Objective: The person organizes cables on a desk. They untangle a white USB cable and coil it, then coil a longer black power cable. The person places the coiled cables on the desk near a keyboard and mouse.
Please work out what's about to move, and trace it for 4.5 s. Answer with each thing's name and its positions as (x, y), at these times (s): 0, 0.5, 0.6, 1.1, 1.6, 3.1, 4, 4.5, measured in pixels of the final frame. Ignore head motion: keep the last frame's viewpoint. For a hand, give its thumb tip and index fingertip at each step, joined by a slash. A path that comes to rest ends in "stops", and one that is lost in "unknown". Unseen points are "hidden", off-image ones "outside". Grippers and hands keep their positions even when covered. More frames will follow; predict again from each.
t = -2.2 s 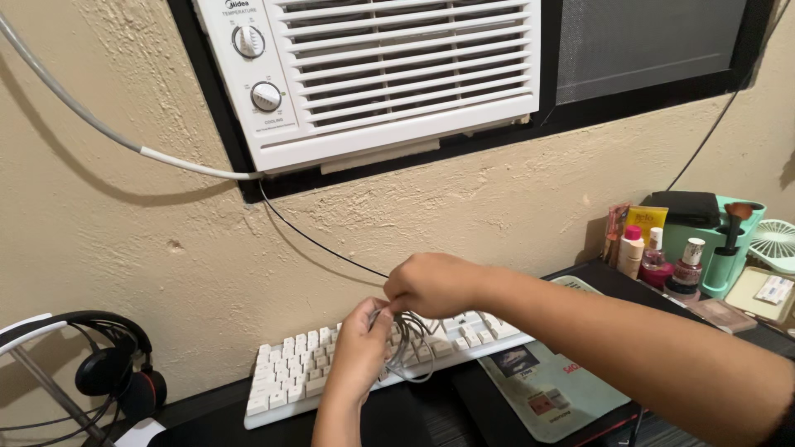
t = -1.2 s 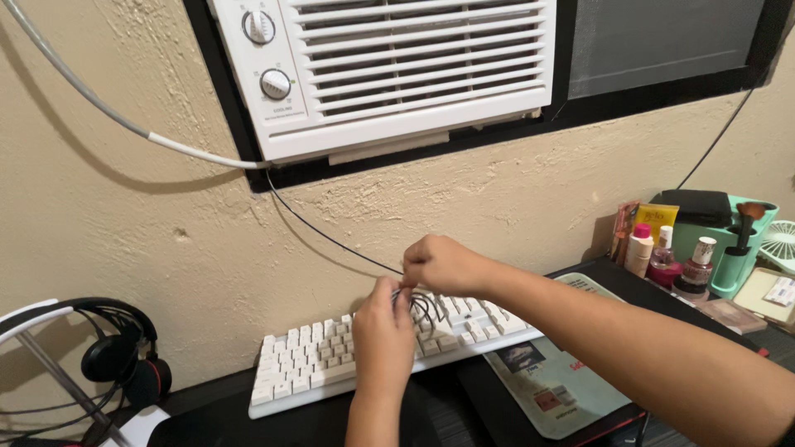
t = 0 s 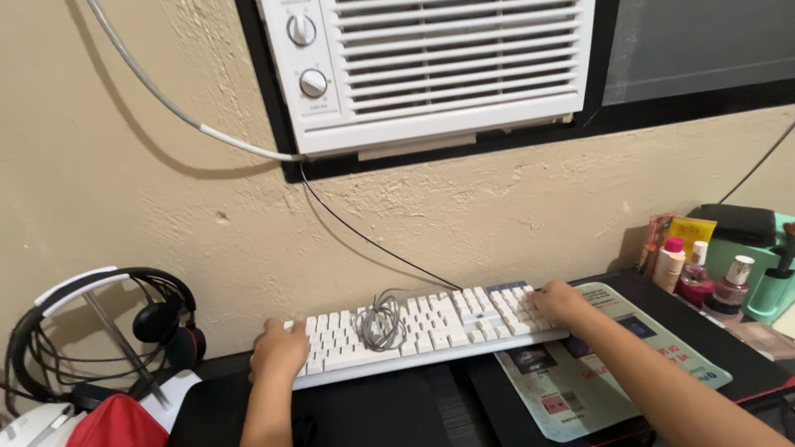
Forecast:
white keyboard: (412, 332) (345, 386) (340, 390) (323, 394) stops
left hand: (299, 316)/(276, 323) (204, 373)/(175, 377) (199, 381)/(169, 386) (248, 404)/(205, 371) (504, 370)/(495, 350) outside (770, 302)/(724, 312) (549, 353)/(508, 364)
right hand: (527, 292)/(538, 299) (478, 317)/(491, 335) (474, 328)/(487, 344) (527, 405)/(520, 374) (541, 423)/(543, 417) outside outside outside

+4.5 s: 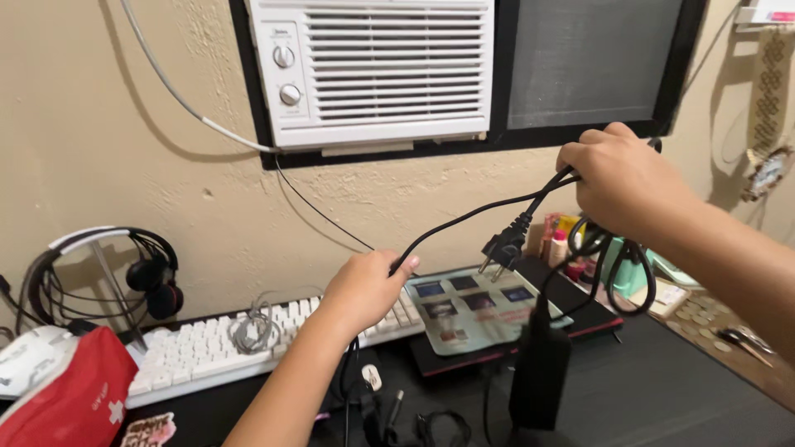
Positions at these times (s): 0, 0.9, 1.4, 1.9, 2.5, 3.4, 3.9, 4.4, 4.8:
black power cable with adapter brick: (549, 329) (562, 362) (563, 366) (557, 385) (555, 379) (554, 365) stops
short black USB cable: (416, 422) hidden hidden hidden (406, 423) (395, 317) (396, 298) (378, 290) (459, 265)
left hand: (417, 261)/(399, 277) (414, 331)/(396, 325) (402, 416)/(389, 416) (363, 397)/(340, 397) outside/(385, 446) (381, 305)/(380, 315) (371, 288)/(377, 308) (351, 281)/(360, 299) (377, 351)/(378, 372)
right hand: (598, 183)/(567, 170) (593, 285)/(589, 269) (514, 336)/(500, 308) (420, 404)/(408, 378) (509, 304)/(502, 310) (399, 381)/(374, 362) (384, 349)/(376, 326) (386, 346)/(411, 286) (452, 250)/(440, 237)

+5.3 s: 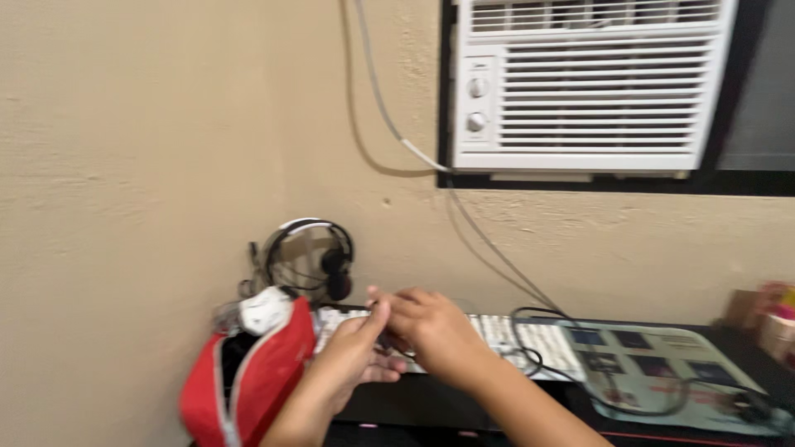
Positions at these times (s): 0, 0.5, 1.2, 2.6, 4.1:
black power cable with adapter brick: (634, 397) (634, 397) (634, 397) (634, 397) (569, 318)
short black USB cable: (388, 333) (222, 315) (262, 357) hidden hidden
left hand: (381, 303)/(399, 333) (221, 305)/(234, 311) (253, 365)/(260, 362) (258, 359)/(260, 356) (512, 257)/(537, 266)
right hand: (397, 337)/(377, 312) (279, 321)/(255, 315) (281, 362)/(263, 342) (288, 365)/(288, 353) (599, 320)/(590, 332)

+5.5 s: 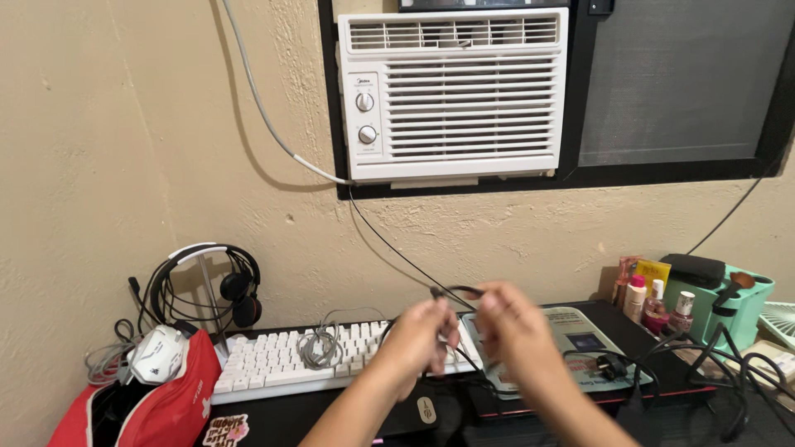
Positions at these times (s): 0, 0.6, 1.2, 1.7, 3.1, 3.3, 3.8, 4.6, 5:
black power cable with adapter brick: (466, 323) (415, 324) (439, 311) (539, 293) (375, 290) (331, 286) (424, 326) (495, 304) (479, 283)
left hand: (445, 298)/(455, 322) (356, 233)/(365, 255) (391, 276)/(401, 309) (450, 379)/(409, 322) (335, 195)/(357, 234) (277, 182)/(300, 224) (438, 293)/(401, 307) (524, 326)/(517, 307) (499, 301)/(496, 297)
right hand: (484, 299)/(469, 299) (452, 387)/(447, 380) (467, 369)/(471, 358) (522, 206)/(532, 239) (480, 392)/(468, 373) (493, 363)/(476, 360) (488, 300)/(503, 322) (520, 210)/(520, 242) (515, 223)/(498, 240)

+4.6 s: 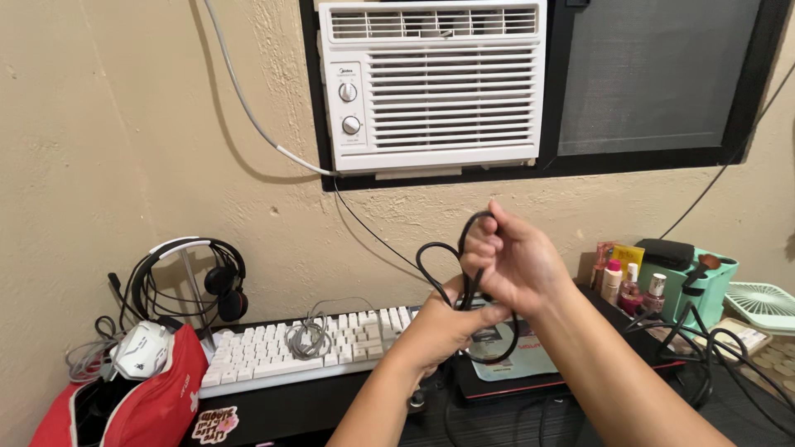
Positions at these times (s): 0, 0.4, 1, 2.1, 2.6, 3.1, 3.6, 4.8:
black power cable with adapter brick: (472, 292) (457, 272) (284, 268) (479, 277) (340, 218) (323, 237) (525, 306) (437, 280)
left hand: (501, 312)/(495, 294) (477, 289)/(475, 286) (288, 205)/(298, 236) (487, 230)/(495, 271) (287, 129)/(313, 183) (350, 190)/(342, 222) (548, 323)/(533, 310) (379, 186)/(390, 219)
right hand: (495, 199)/(495, 230) (491, 212)/(474, 229) (543, 379)/(541, 396) (544, 427)/(533, 423) (634, 403)/(659, 416) (598, 272)/(604, 293) (539, 267)/(534, 274) (556, 350)/(522, 315)

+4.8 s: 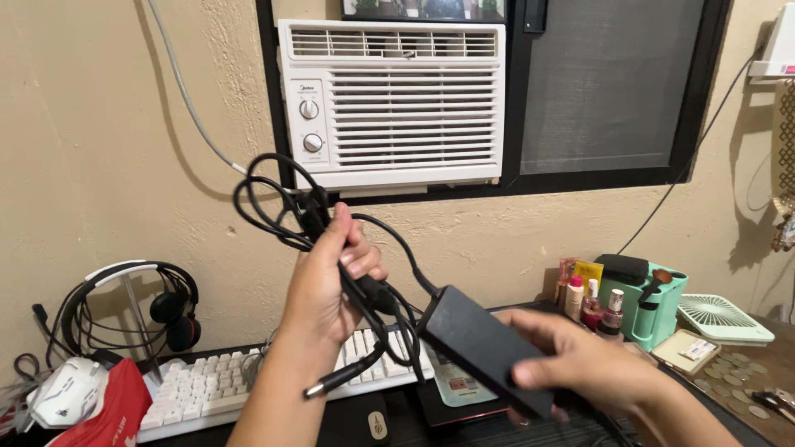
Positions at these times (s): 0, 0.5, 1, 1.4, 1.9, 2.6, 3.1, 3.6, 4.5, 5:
black power cable with adapter brick: (397, 304) (295, 331) (417, 355) (413, 354) (409, 369) (405, 369) (390, 391) (339, 363) (275, 309) (310, 292)
left hand: (335, 207)/(347, 242) (198, 278)/(202, 288) (357, 378)/(338, 387) (402, 377)/(400, 404) (404, 418)/(408, 388) (396, 371)/(384, 362) (383, 414)/(387, 386) (322, 317)/(314, 366) (246, 227)/(245, 262) (292, 215)/(294, 246)
right hand: (520, 375)/(486, 337) (584, 295)/(580, 337) (562, 200)/(553, 221) (481, 252)/(437, 212) (427, 274)/(418, 257) (409, 353)/(386, 348) (407, 383)/(400, 386) (449, 421)/(420, 349) (481, 379)/(490, 377) (358, 369)/(346, 328)

